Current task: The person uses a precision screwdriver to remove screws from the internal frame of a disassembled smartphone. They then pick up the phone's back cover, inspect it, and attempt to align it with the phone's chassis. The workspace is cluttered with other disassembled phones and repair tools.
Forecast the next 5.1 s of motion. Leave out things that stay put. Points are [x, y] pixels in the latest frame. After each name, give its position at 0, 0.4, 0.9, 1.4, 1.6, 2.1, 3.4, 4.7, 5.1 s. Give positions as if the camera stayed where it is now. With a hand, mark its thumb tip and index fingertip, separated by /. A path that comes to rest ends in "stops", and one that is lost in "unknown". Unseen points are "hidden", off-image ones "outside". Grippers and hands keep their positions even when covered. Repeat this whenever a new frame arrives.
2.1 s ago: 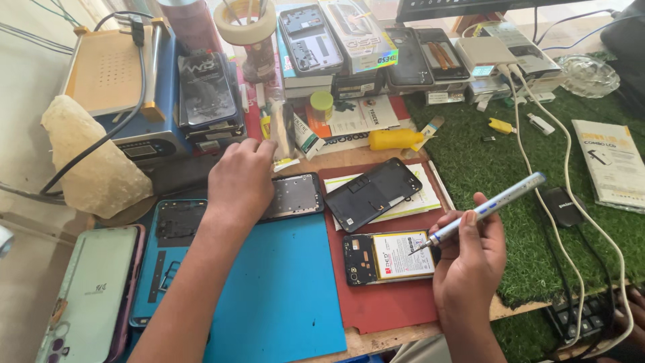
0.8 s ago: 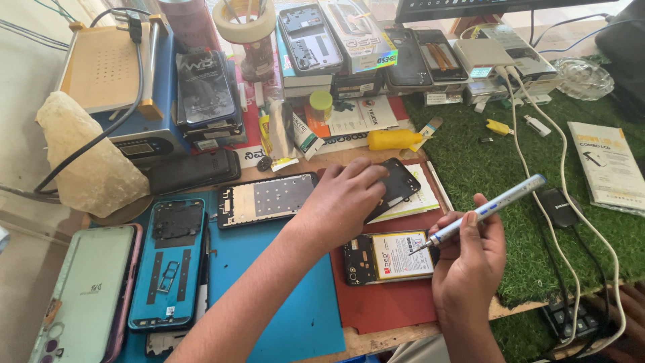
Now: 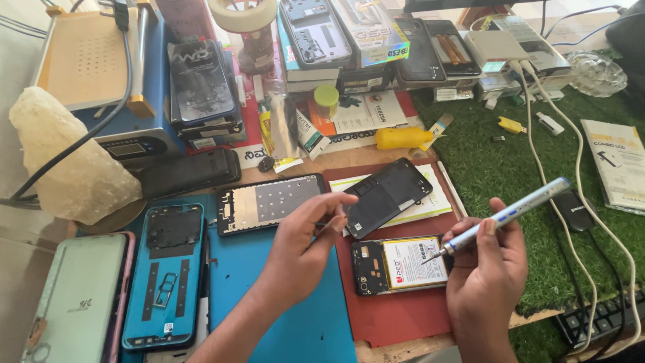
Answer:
silver precision screwdriver: [502, 218] [487, 209] [476, 211] [470, 216] stops
black phone back cover: [385, 197] [385, 197] [385, 197] [385, 197] [385, 197] [385, 197] [385, 197] [382, 199] [364, 205]
tiny copper-coloured button strip: [339, 215] [358, 231] [377, 249] [386, 264] [388, 264] [395, 259] [410, 264] stops
left hand: [342, 218]/[353, 201] [357, 236]/[364, 226] [370, 256]/[373, 249] [376, 267]/[380, 259] [380, 268]/[385, 260] [373, 269]/[381, 253] [397, 311]/[394, 278] [362, 242]/[347, 217] [358, 244]/[340, 204]
right hand: [491, 222]/[492, 202] [485, 218]/[481, 202] [477, 229]/[496, 220] [391, 278]/[392, 261] [395, 273]/[398, 260] [411, 269]/[409, 253] [435, 288]/[425, 261] [420, 233]/[424, 220] [363, 202]/[385, 193]

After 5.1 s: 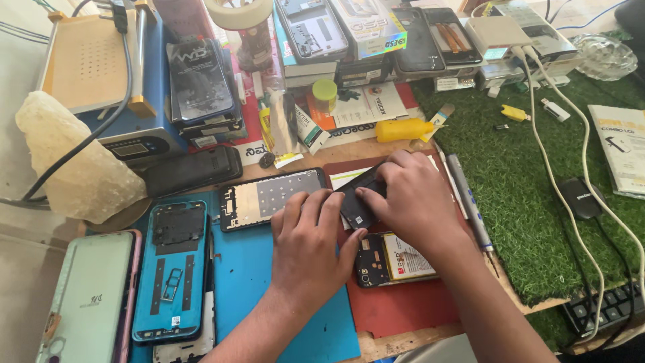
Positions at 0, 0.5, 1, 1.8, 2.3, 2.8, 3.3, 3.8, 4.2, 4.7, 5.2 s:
black phone back cover: [365, 197] [362, 198] [382, 188] [402, 182] [385, 233] [364, 267] [371, 266] [362, 277] [381, 274] [382, 285] [386, 284]
left hand: [358, 234]/[338, 195] [361, 236]/[340, 193] [358, 235]/[347, 214] [356, 230]/[354, 211] [372, 248]/[338, 217] [371, 252]/[352, 201] [366, 246]/[370, 219] [357, 288]/[363, 194] [375, 295]/[385, 209] [377, 267]/[384, 236] [382, 279]/[373, 212]
right hand: [362, 193]/[385, 183] [353, 190]/[373, 178] [457, 217]/[462, 206] [428, 213]/[465, 198] [416, 261]/[425, 236] [403, 284]/[407, 261] [405, 274]/[406, 249] [413, 289]/[415, 269] [430, 282]/[433, 269] [422, 299]/[418, 275] [420, 302]/[424, 280]

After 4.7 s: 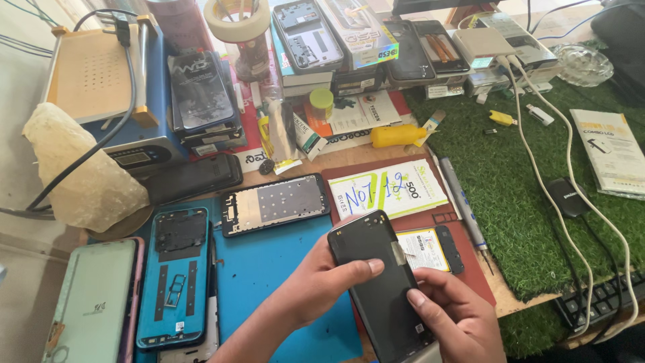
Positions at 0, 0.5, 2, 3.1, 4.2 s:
black phone back cover: [381, 286] [385, 283] [359, 281] [362, 279] [362, 275]
left hand: [375, 267]/[382, 237] [381, 277]/[371, 214] [364, 270]/[366, 216] [366, 250]/[373, 213] [362, 247]/[372, 206]
right hand: [420, 298]/[415, 276] [418, 300]/[422, 278] [400, 302]/[399, 279] [385, 251]/[391, 244] [386, 247]/[389, 237]

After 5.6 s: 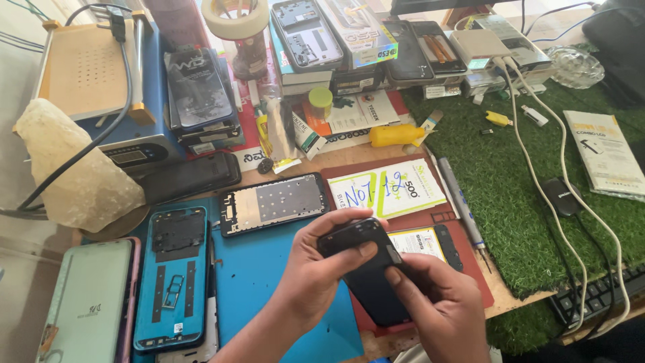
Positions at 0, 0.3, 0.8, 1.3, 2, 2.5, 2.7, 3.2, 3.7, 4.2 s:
black phone back cover: [371, 272] [401, 272] [404, 277] [406, 277] [406, 280] [407, 271] [406, 269] [406, 269] [432, 283] [433, 283]
left hand: [369, 249]/[371, 214] [383, 272]/[371, 213] [391, 268]/[396, 250] [388, 268]/[390, 253] [390, 268]/[393, 254] [348, 226]/[365, 217] [354, 239]/[372, 217] [375, 260]/[377, 214] [363, 258]/[392, 222] [365, 260]/[394, 226]
right hand: [395, 277]/[392, 263] [415, 283]/[423, 268] [416, 290]/[419, 270] [415, 290]/[415, 269] [413, 290]/[415, 267] [429, 274]/[432, 258] [427, 275]/[431, 260] [425, 278]/[434, 264] [427, 272]/[402, 263] [426, 271]/[400, 261]

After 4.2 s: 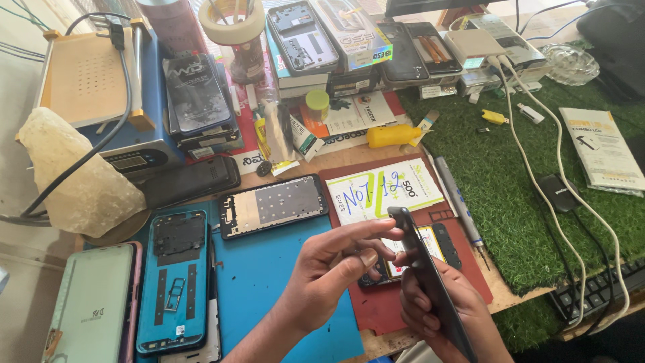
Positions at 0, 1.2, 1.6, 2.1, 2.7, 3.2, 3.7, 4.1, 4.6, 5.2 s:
black phone back cover: [431, 282] [324, 222] [323, 220] [328, 224] [321, 215] [317, 214] [318, 206] [345, 237] [335, 239] [342, 239]
phone chassis with white battery: [400, 255] [407, 259] [418, 265] [439, 253] [340, 208] [354, 227] [357, 229] [352, 233] [337, 237] [344, 237]
left hand: [362, 261]/[391, 226] [292, 205]/[297, 187] [290, 201]/[297, 186] [304, 206]/[306, 195] [332, 217]/[329, 204] [323, 212]/[327, 203] [318, 212]/[335, 197] [310, 208]/[338, 201] [293, 201]/[345, 189] [297, 202]/[346, 191]
right hand: [424, 271]/[398, 261] [408, 280]/[406, 223] [419, 269]/[412, 233] [438, 249]/[436, 230] [356, 245]/[357, 221] [366, 257]/[360, 223] [365, 273]/[375, 218] [349, 277]/[371, 229] [381, 277]/[389, 243] [368, 294]/[367, 261]

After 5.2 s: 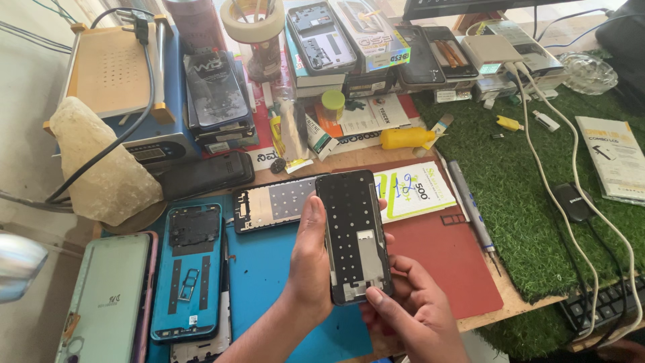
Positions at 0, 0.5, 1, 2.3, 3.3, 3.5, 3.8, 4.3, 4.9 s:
black phone back cover: [353, 239] [358, 245] [360, 246] [369, 252] [362, 238] [364, 239] [363, 239] [370, 250] [376, 262]
phone chassis with white battery: [355, 237] [360, 243] [361, 244] [371, 249] [359, 237] [360, 238] [359, 238] [366, 249] [371, 261]
left hand: [310, 199]/[359, 191] [319, 203]/[378, 209] [318, 204]/[379, 213] [326, 204]/[388, 212] [355, 217]/[362, 205] [358, 224]/[359, 212] [355, 222]/[356, 210] [361, 230]/[364, 219] [370, 244]/[375, 229]
right hand: [377, 295]/[376, 262] [355, 268]/[389, 161] [352, 263]/[371, 173] [385, 206]/[381, 185] [390, 295]/[389, 288] [389, 289]/[388, 284] [388, 294]/[396, 276] [390, 283]/[399, 270] [389, 284]/[400, 275]

